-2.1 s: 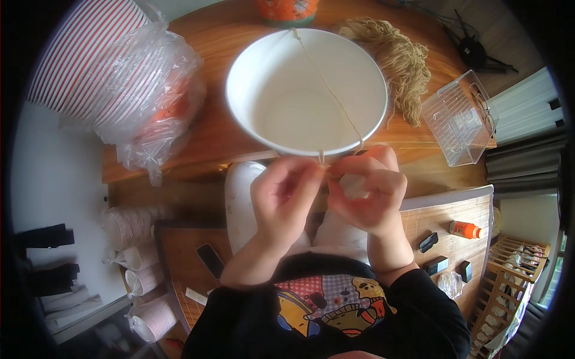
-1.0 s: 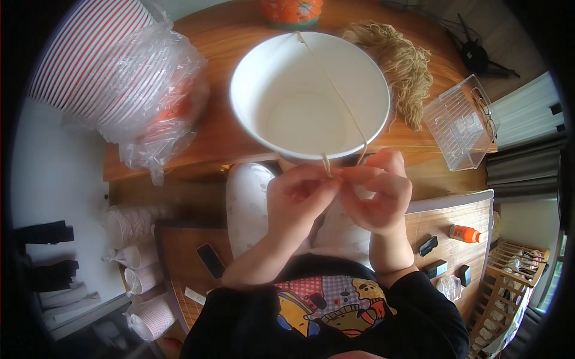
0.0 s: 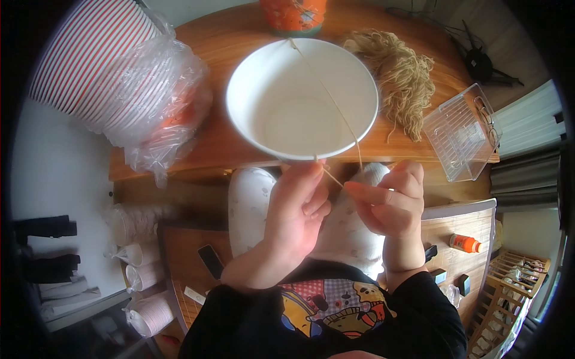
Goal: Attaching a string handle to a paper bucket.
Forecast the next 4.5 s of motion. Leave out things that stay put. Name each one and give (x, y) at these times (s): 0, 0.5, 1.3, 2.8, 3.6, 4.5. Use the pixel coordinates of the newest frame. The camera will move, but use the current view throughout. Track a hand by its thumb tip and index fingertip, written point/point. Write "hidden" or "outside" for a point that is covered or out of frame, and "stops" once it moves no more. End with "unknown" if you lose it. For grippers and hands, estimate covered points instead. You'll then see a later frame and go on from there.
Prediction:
orange paper bucket with white inside: (302, 101) (302, 98) (302, 112) outside outside outside
left hand: (313, 164)/(319, 163) (277, 175)/(283, 168) (293, 180)/(281, 176) outside outside outside
right hand: (359, 188)/(378, 207) (357, 185)/(373, 188) (358, 140)/(365, 116) (348, 151)/(353, 117) (348, 150)/(352, 118) (342, 150)/(345, 122)

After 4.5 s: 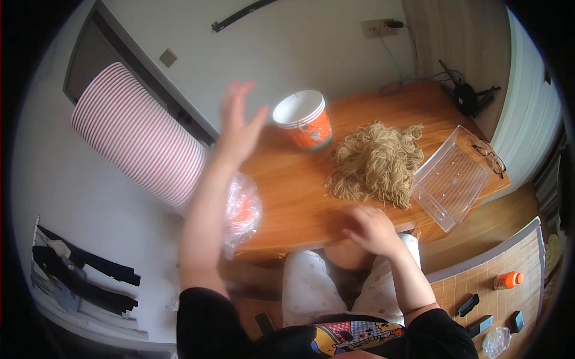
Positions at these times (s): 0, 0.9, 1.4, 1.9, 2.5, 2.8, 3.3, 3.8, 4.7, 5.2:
orange paper bucket with white inside: hidden hidden (101, 81) (93, 70) (310, 221) (313, 219) (312, 210) stops
piece of tan string: hidden hidden hidden hidden hidden hidden (427, 224) (460, 235) (390, 268) (353, 280)
left hand: (260, 107)/(250, 82) (70, 113)/(79, 109) (82, 103)/(85, 99) (46, 168)/(35, 151) (300, 254)/(284, 237) (314, 254)/(306, 244) (312, 245)/(310, 237) (384, 283)/(390, 270) (417, 212)/(413, 195) (354, 284)/(362, 283)
right hand: (350, 231)/(349, 210) (347, 228)/(347, 215) (355, 226)/(356, 217) (382, 224)/(385, 215) (399, 227)/(397, 223) (402, 227)/(403, 225) (433, 230)/(436, 227) (467, 246)/(470, 246) outside (357, 283)/(351, 273)

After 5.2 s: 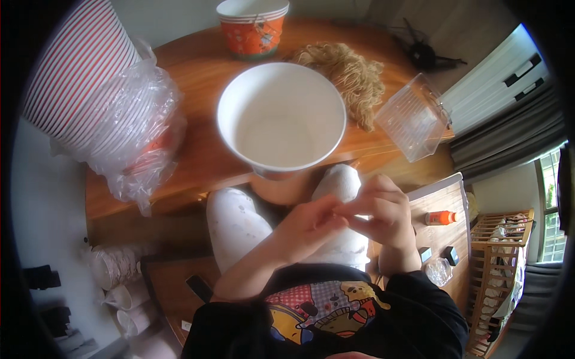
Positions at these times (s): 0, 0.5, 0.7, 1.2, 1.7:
piece of tan string: (340, 214) (318, 220) (319, 217) (319, 206) (317, 202)
left hand: (344, 219)/(345, 217) (313, 212)/(317, 222) (314, 211)/(319, 220) (313, 218)/(320, 214) (311, 214)/(315, 216)
right hand: (343, 218)/(344, 204) (326, 218)/(332, 196) (322, 217)/(327, 196) (314, 207)/(323, 194) (315, 199)/(326, 181)

